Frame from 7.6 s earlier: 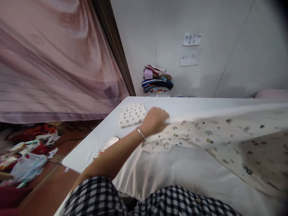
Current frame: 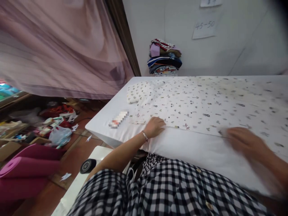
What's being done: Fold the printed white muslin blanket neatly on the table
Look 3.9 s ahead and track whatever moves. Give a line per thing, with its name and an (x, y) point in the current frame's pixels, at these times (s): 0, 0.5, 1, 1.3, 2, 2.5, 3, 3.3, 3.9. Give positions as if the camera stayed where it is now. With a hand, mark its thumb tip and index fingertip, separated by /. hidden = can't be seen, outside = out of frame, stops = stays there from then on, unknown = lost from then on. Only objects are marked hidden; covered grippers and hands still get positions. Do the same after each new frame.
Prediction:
printed white muslin blanket: (212, 105) (206, 105) (203, 104) (202, 104) stops
left hand: (163, 127)/(164, 125) (173, 122)/(174, 123) (179, 127)/(180, 128) (184, 125)/(183, 128) (181, 129)/(183, 131) (182, 128)/(183, 129) (181, 130)/(182, 132) stops
right hand: (221, 137)/(218, 133) (208, 128)/(204, 127) (210, 130)/(205, 130) (207, 131)/(203, 129) (210, 135)/(206, 133) (206, 134)/(204, 132) (207, 139)/(204, 139) (206, 139)/(203, 139) (204, 140)/(199, 135)

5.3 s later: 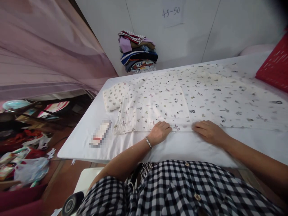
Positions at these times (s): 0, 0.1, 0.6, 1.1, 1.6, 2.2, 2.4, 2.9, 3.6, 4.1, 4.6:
left hand: (170, 130)/(169, 131) (170, 130)/(169, 132) (167, 130)/(167, 132) (167, 134)/(168, 134) (169, 131)/(173, 130) (167, 128)/(173, 127) (168, 129)/(174, 128) (168, 129)/(173, 128) (169, 128)/(174, 128) stops
right hand: (198, 131)/(192, 130) (198, 132)/(192, 130) (200, 129)/(193, 127) (200, 132)/(192, 130) (200, 130)/(191, 127) (229, 125)/(219, 119) (235, 127)/(228, 123) (231, 118)/(225, 118) (226, 121)/(220, 122) (224, 125)/(219, 125) unknown

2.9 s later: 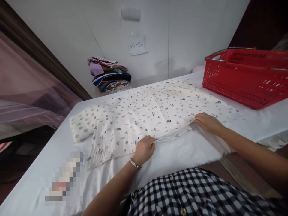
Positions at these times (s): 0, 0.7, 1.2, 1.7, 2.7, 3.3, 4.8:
left hand: (152, 144)/(156, 142) (152, 144)/(156, 142) (152, 144)/(157, 142) (153, 145)/(157, 144) (173, 138)/(170, 140) (167, 135)/(167, 137) (169, 141)/(171, 142)
right hand: (197, 120)/(194, 122) (195, 124)/(192, 126) (195, 128)/(192, 128) unknown

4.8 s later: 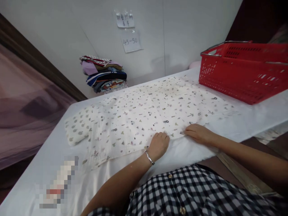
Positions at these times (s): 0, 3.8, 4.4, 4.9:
printed white muslin blanket: (157, 110) (162, 110) (154, 113) (146, 118)
left hand: (166, 140)/(167, 142) (172, 149)/(172, 149) (173, 151)/(175, 149) (120, 157)/(122, 155)
right hand: (189, 134)/(184, 135) (176, 97)/(176, 95) (161, 125)/(156, 119) (155, 135)/(148, 129)

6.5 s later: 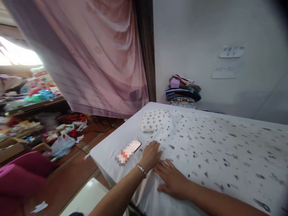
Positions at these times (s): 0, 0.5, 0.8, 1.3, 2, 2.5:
printed white muslin blanket: (230, 147) (260, 174) (263, 178) (255, 176) stops
left hand: (159, 151)/(159, 147) (171, 150)/(172, 144) (201, 190)/(200, 180) (215, 207)/(210, 206) (216, 208)/(214, 210) outside
right hand: (159, 193)/(152, 168) outside/(198, 195) outside outside outside outside

